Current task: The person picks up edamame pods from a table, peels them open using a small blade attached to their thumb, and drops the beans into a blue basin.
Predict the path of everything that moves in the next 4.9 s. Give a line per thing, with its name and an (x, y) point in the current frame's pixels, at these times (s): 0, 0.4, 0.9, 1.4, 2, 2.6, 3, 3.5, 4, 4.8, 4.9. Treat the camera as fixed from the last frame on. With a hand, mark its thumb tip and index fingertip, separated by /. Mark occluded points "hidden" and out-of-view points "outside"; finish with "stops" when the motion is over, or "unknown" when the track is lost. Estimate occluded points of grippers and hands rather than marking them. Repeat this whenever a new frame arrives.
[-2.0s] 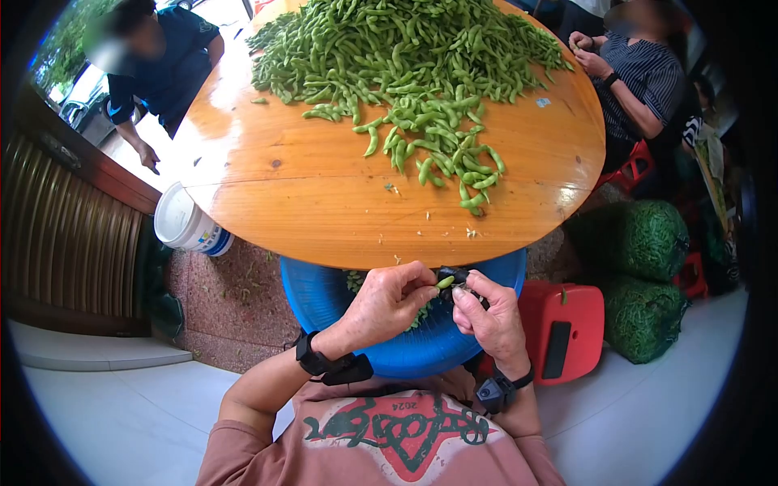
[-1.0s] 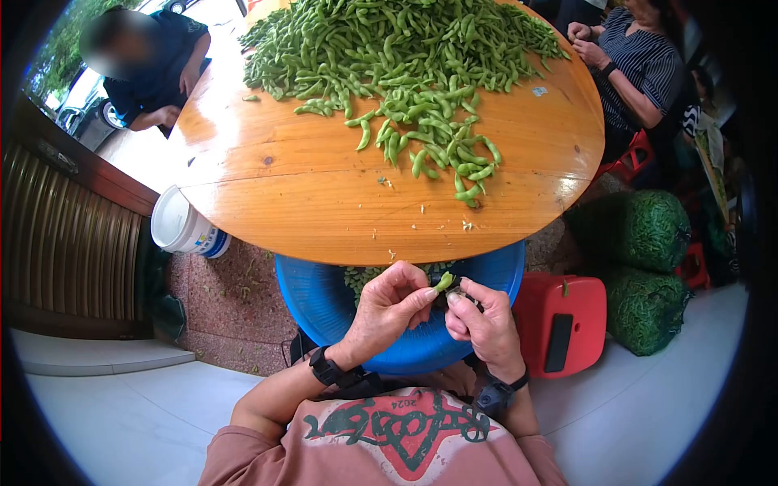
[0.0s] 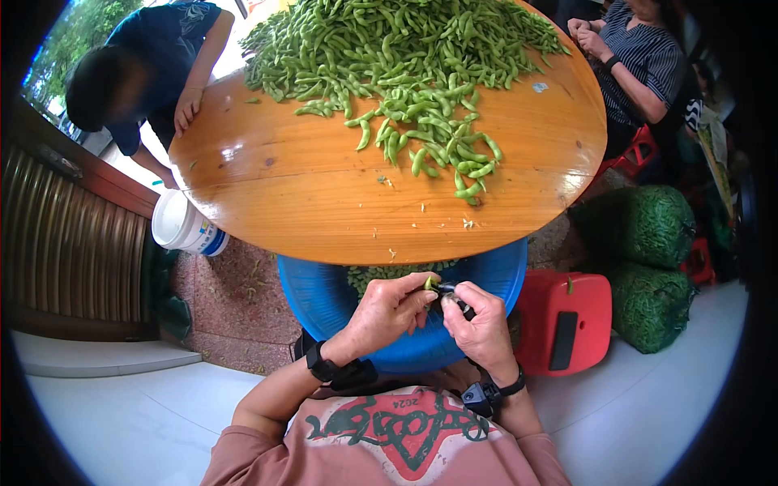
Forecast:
green edamame pod: (430, 284) (433, 296) (434, 303) (426, 307) (477, 288) hidden hidden hidden hidden hidden hidden
green edamame pod: (417, 160) (417, 160) (417, 160) (417, 160) (417, 160) (409, 153) (434, 245) (439, 268) (433, 287) (416, 278) (430, 275)
small black peeling blade: (449, 289) (449, 277) (445, 278) (440, 273) (505, 267) (520, 264) (443, 247) (448, 265) (449, 288) (430, 281) (446, 279)
left hand: (433, 295)/(437, 286) (434, 303)/(432, 315) (433, 304)/(438, 321) (425, 295)/(436, 309) (423, 318)/(436, 310) (395, 172)/(393, 161) (424, 262)/(427, 264) (426, 282)/(425, 280) (436, 295)/(434, 282) (424, 305)/(425, 296) (429, 291)/(432, 294)
right hand: (444, 304)/(446, 300) (436, 296)/(438, 287) (439, 298)/(438, 295) (439, 292)/(439, 283) (495, 281)/(494, 272) (520, 272)/(522, 269) (445, 259)/(434, 258) (449, 277)/(438, 273) (442, 301)/(440, 295) (430, 291)/(431, 286) (440, 289)/(442, 290)

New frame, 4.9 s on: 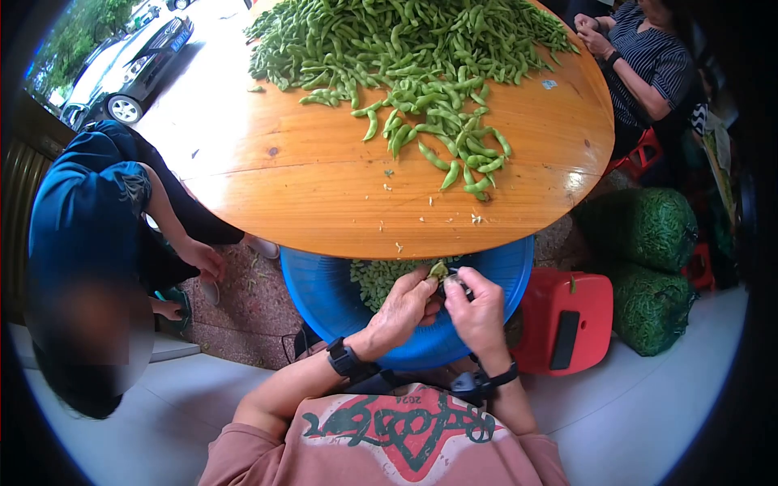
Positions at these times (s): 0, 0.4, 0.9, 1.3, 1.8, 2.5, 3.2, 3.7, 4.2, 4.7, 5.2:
green edamame pod: (436, 271) (451, 279) hidden hidden hidden hidden hidden hidden hidden hidden hidden
green edamame pod: (451, 176) (451, 176) (451, 176) (421, 150) (450, 273) (451, 302) (436, 281) (447, 280) hidden hidden hidden
green edamame pod: (433, 158) (433, 158) (433, 158) (433, 158) (433, 158) (433, 158) (433, 158) (433, 158) (433, 158) (453, 204) (476, 262)
small black peeling blade: (452, 275) (471, 279) (567, 287) (540, 276) (461, 261) (457, 290) (445, 272) (459, 273) (562, 277) (547, 303) (494, 270)
left hand: (435, 287)/(438, 290) (439, 297)/(440, 306) (446, 212)/(443, 209) (441, 179)/(436, 173) (443, 280)/(445, 277) (450, 308)/(444, 307) (425, 279)/(432, 289) (436, 290)/(446, 290) (413, 199)/(419, 189) (434, 172)/(433, 160) (466, 277)/(455, 275)
right hand: (446, 285)/(448, 286) (464, 286)/(460, 289) (561, 294)/(563, 287) (539, 284)/(541, 282) (463, 280)/(459, 276) (463, 305)/(456, 306) (443, 287)/(443, 280) (463, 287)/(462, 282) (556, 282)/(561, 287) (531, 298)/(535, 299) (502, 280)/(491, 279)

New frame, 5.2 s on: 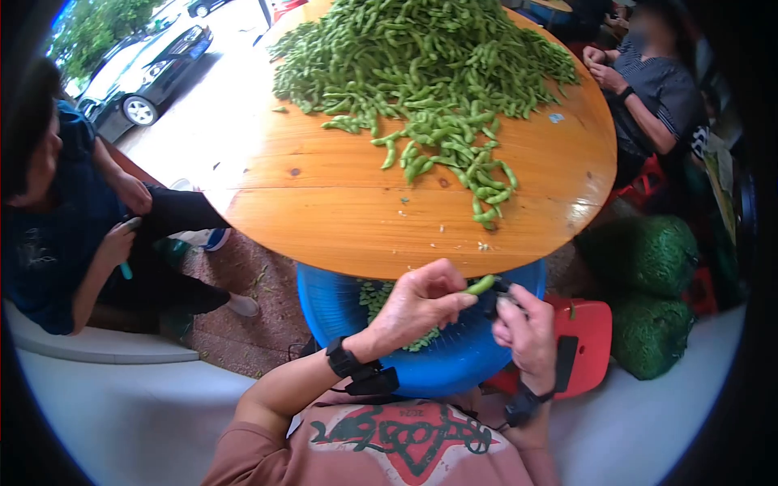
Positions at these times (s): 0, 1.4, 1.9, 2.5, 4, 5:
green edamame pod: (481, 286) (456, 309) (445, 302) hidden (480, 289) hidden
small black peeling blade: (497, 293) (466, 311) (458, 305) (452, 298) (495, 295) (480, 257)
left hand: (472, 299)/(461, 296) (466, 321)/(465, 302) (443, 303)/(456, 294) (451, 319)/(451, 305) (448, 314)/(462, 303) (435, 229)/(437, 228)
right hand: (504, 302)/(495, 301) (465, 321)/(461, 318) (454, 311)/(456, 304) (446, 315)/(448, 306) (492, 298)/(492, 308) (483, 272)/(476, 275)

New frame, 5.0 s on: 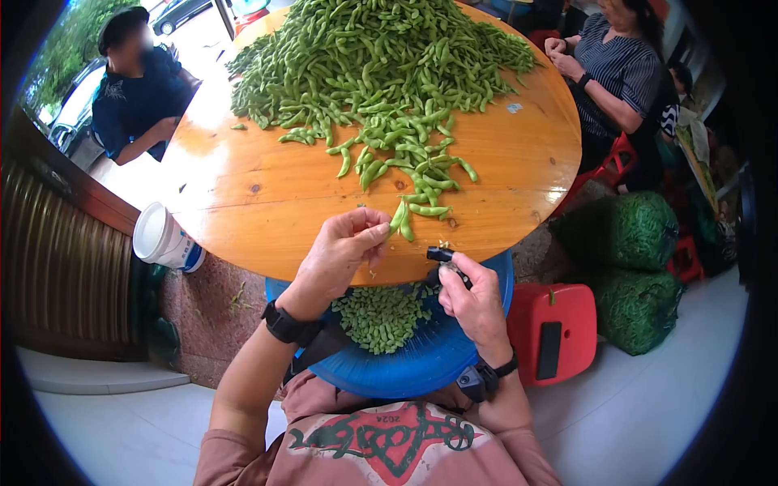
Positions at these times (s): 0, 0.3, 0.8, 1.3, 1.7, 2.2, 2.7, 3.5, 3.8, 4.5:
green edamame pod: (397, 217) (433, 261) (391, 352) (389, 397) (389, 397) (389, 397) (373, 397) (356, 395) (308, 401) (410, 297)
small black peeling blade: (440, 255) (438, 266) (439, 291) (487, 293) (519, 293) (387, 393) (415, 366) (414, 364) (415, 362) (424, 305)
left hand: (390, 232)/(393, 231) (418, 270)/(416, 269) (420, 285)/(420, 280) (486, 310)/(491, 302) (454, 276)/(454, 269) (444, 253)/(448, 246) (453, 225)/(460, 207) (345, 401)/(354, 384) (305, 404)/(311, 397) (403, 309)/(403, 321)
right hand: (444, 270)/(438, 274) (441, 275)/(432, 277) (448, 297)/(435, 296) (458, 302)/(456, 304) (494, 305)/(498, 305) (403, 408)/(395, 393) (417, 381)/(411, 369) (416, 379)/(410, 367) (416, 375)/(410, 365) (421, 320)/(416, 319)

